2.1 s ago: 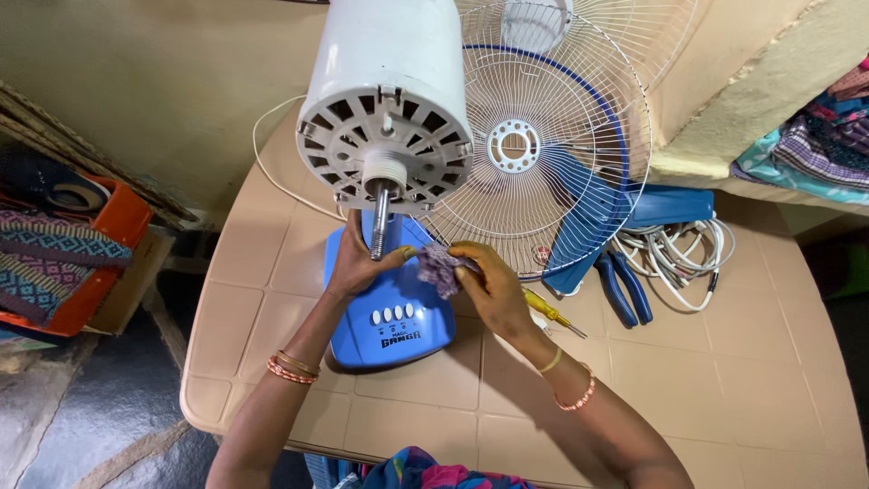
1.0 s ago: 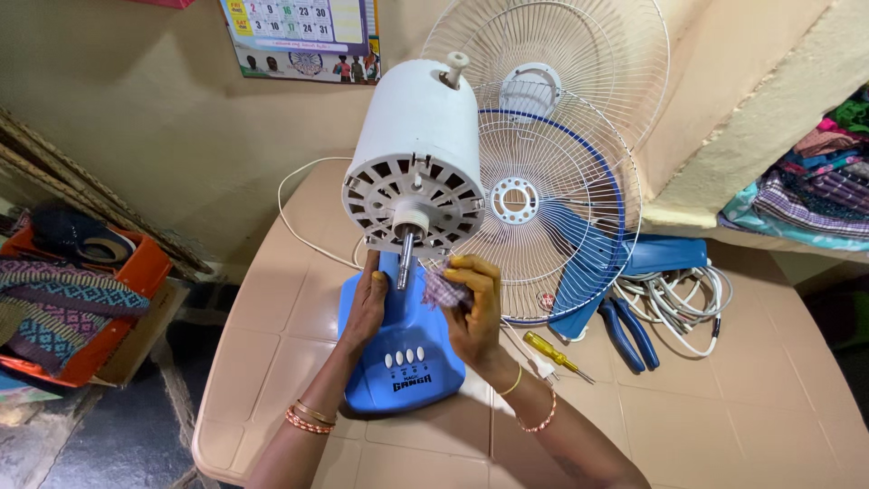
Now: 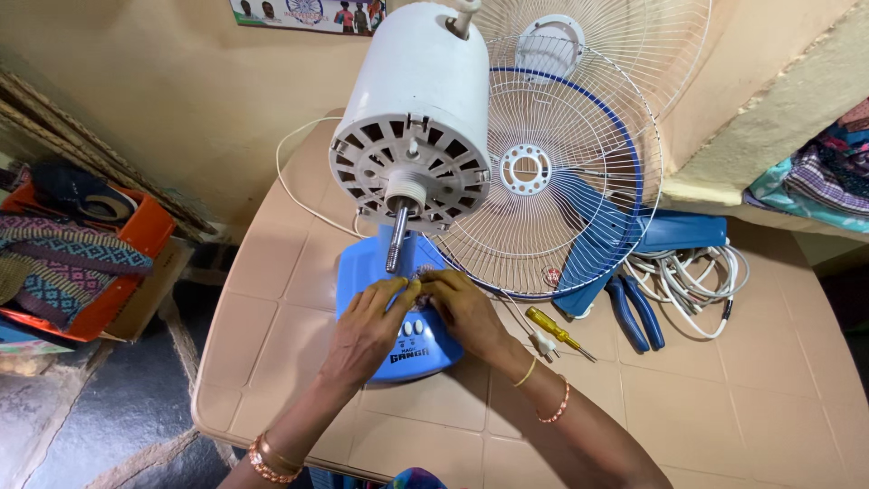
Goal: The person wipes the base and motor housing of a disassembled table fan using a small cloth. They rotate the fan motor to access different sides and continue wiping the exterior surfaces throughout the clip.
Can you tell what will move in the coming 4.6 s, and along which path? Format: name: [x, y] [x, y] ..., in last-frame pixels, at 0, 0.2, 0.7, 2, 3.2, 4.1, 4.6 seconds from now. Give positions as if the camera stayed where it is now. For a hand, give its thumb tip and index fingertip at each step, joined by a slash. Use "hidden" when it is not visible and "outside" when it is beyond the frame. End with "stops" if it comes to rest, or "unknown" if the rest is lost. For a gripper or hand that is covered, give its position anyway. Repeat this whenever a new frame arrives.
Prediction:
small purple checked cloth: [422, 288] [427, 293] [432, 306] [377, 349] [410, 299] [412, 296] [406, 309]
table fan body with blue base and white motor: [406, 200] [391, 198] [405, 199] [430, 203] [398, 189] stops
left hand: [398, 312]/[409, 282] [398, 322]/[410, 283] [384, 309]/[404, 287] [378, 299]/[391, 288] [395, 290]/[390, 280] [373, 286]/[386, 280] [359, 310]/[390, 293]
right hand: [435, 301]/[423, 288] [453, 309]/[433, 301] [459, 330]/[437, 317] [390, 381]/[365, 361] [437, 300]/[434, 290] [446, 291]/[422, 282] [419, 336]/[408, 289]

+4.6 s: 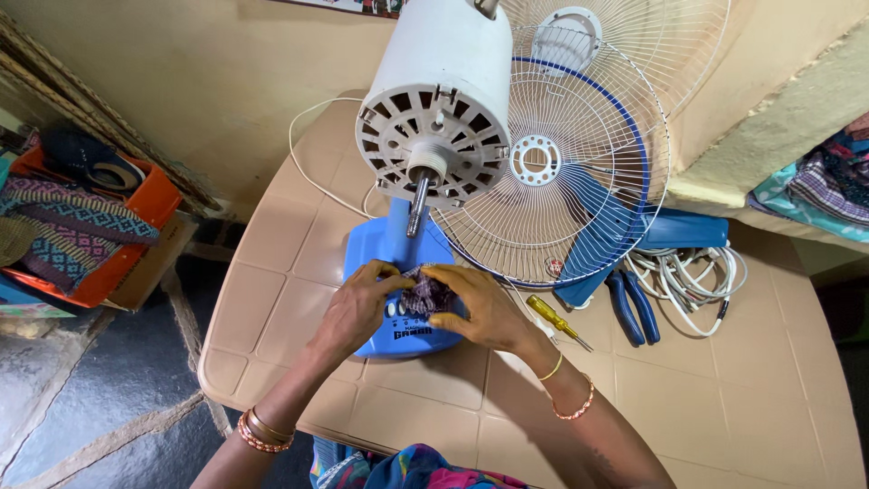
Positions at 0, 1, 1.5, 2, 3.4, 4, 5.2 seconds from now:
small purple checked cloth: [426, 293] [351, 309] [357, 315] [363, 321] [351, 339] [437, 355] [419, 247]
table fan body with blue base and white motor: [426, 173] [455, 173] [453, 171] [460, 175] [453, 183] [468, 182] [454, 175]
left hand: [380, 291]/[412, 277] [355, 258]/[370, 248] [320, 252]/[328, 235] [337, 254]/[344, 240] [377, 264]/[375, 233] [377, 264]/[376, 234] [398, 204]/[413, 190]
right hand: [437, 322]/[429, 275] [358, 323]/[345, 315] [354, 246]/[355, 241] [366, 346]/[367, 334] [371, 342]/[349, 328] [449, 369]/[425, 360] [436, 260]/[413, 249]

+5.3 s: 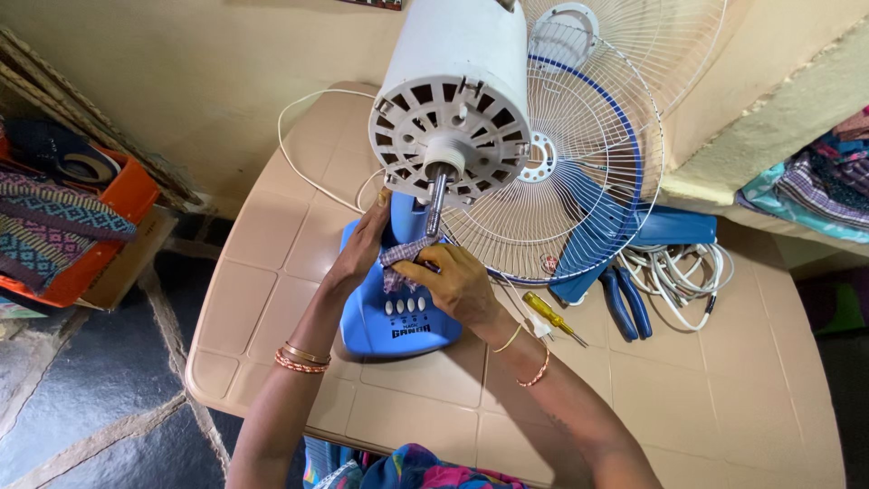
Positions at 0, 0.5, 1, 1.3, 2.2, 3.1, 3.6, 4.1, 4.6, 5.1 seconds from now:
small purple checked cloth: [403, 261] [412, 264] [424, 263] [440, 227] [411, 236] [421, 225] [444, 211] [450, 212] [456, 212] [463, 213]
table fan body with blue base and white motor: [443, 167] [432, 163] [431, 163] [432, 169] [410, 167] [398, 158] [392, 157] [392, 161] [391, 165] [398, 169]
left hand: [382, 205]/[395, 188] [377, 210]/[391, 186] [417, 218]/[394, 181] [377, 198]/[393, 190] [382, 221]/[385, 189] [378, 218]/[376, 195] [386, 215]/[373, 182] [406, 239]/[382, 179] stops
right hand: [416, 269]/[396, 261] [426, 261]/[413, 255] [425, 266]/[426, 247] [436, 241]/[449, 225] [426, 244]/[416, 226] [432, 238]/[434, 216] [439, 214]/[438, 185] [435, 211]/[434, 188] [433, 207]/[429, 190] [455, 196]/[456, 171]

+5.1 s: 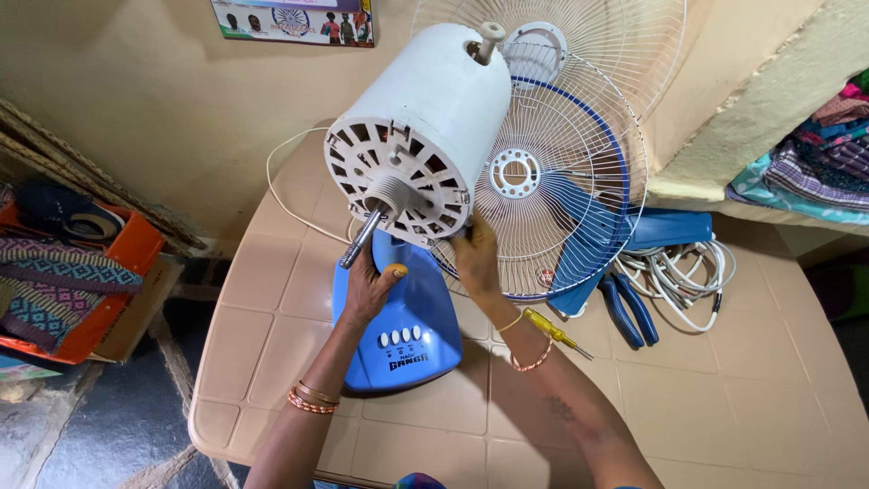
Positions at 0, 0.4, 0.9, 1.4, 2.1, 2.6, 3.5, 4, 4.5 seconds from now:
small purple checked cloth: [451, 242] [456, 242] [437, 255] [422, 265] [424, 299] [426, 326] [436, 304] [434, 372] [413, 368]
table fan body with blue base and white motor: [388, 202] [399, 197] [395, 199] [399, 199] [391, 201] [413, 216] [413, 206] [427, 203] [429, 195]
left hand: [403, 271]/[377, 218] [405, 268]/[388, 226] [406, 271]/[383, 220] [399, 268]/[378, 216] [418, 271]/[385, 221] [421, 275]/[387, 217] [413, 277]/[383, 213] [407, 269]/[388, 214] [400, 273]/[389, 217]
right hand: [445, 225]/[444, 201] [451, 224]/[432, 209] [443, 205]/[434, 190] [426, 262]/[422, 245] [408, 240]/[398, 220] [449, 336]/[433, 315] [455, 305]/[441, 285] [450, 382]/[423, 366] [427, 405]/[407, 389]

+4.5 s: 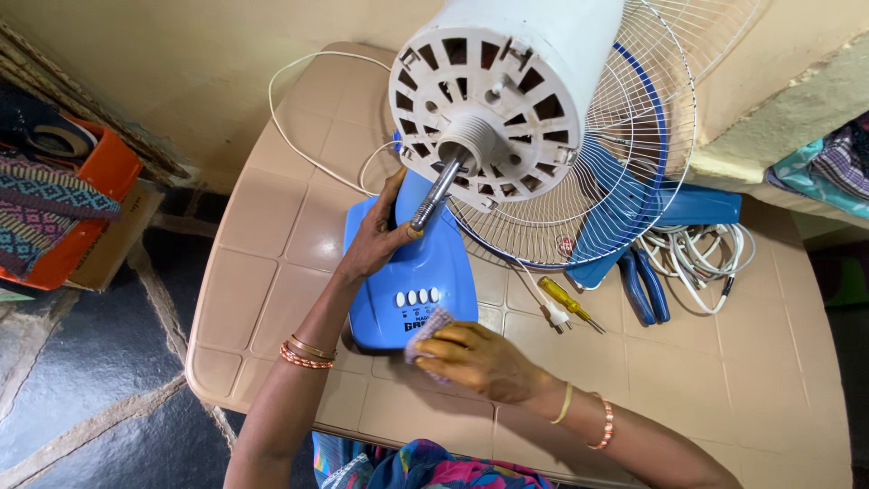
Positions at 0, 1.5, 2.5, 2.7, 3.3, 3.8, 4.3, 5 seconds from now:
small purple checked cloth: [429, 337] [322, 262] [367, 205] [349, 253] [366, 215] [423, 279] [372, 281] [356, 256]
table fan body with blue base and white motor: [464, 147] [480, 140] [493, 160] [471, 151] [424, 144] [412, 140] [404, 144] [404, 138]
left hand: [422, 233]/[409, 168] [338, 273]/[323, 239] [355, 225]/[369, 199] [335, 282]/[350, 250] [362, 232]/[369, 205] [404, 286]/[434, 267] [358, 285]/[376, 265] [344, 265]/[356, 247]
right hand: [442, 376]/[422, 359] [359, 317]/[337, 270] [415, 253]/[433, 210] [425, 252]/[432, 216] [457, 243]/[447, 212] [475, 241]/[448, 212] [475, 239]/[448, 214] [473, 240]/[445, 219]

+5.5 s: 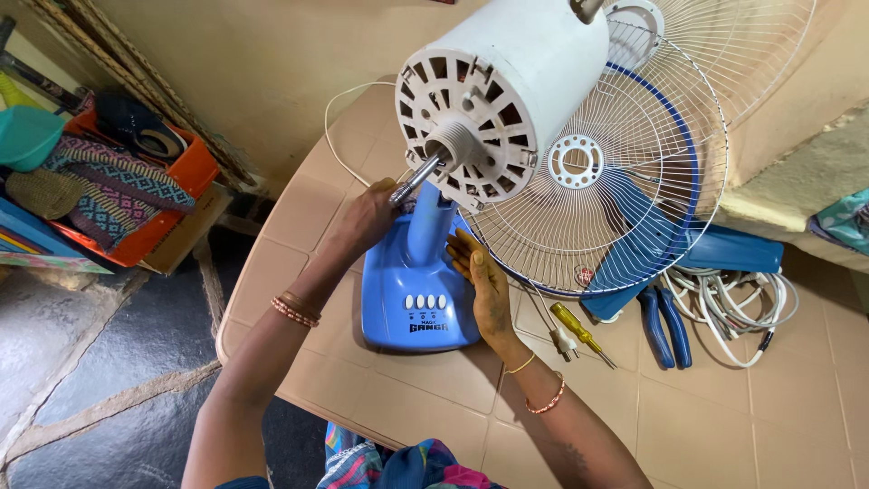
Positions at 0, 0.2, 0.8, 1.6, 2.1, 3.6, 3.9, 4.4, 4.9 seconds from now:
small purple checked cloth: [402, 205] [394, 204] [371, 319] [358, 268] [343, 294] [389, 172] [415, 220] [428, 219] [404, 166]
left hand: [393, 204]/[399, 192] [381, 220]/[394, 203] [350, 340]/[372, 314] [343, 295]/[355, 261] [337, 313]/[346, 279] [404, 196]/[406, 171] [416, 253]/[416, 214] [446, 227]/[442, 191] [392, 172]/[420, 167]
right hand: [479, 254]/[458, 232] [478, 253]/[459, 232] [476, 251]/[456, 232] [472, 252]/[455, 233] [470, 254]/[454, 234] [452, 264]/[453, 233] [422, 249]/[441, 199] [418, 230]/[427, 202] [407, 252]/[436, 189]

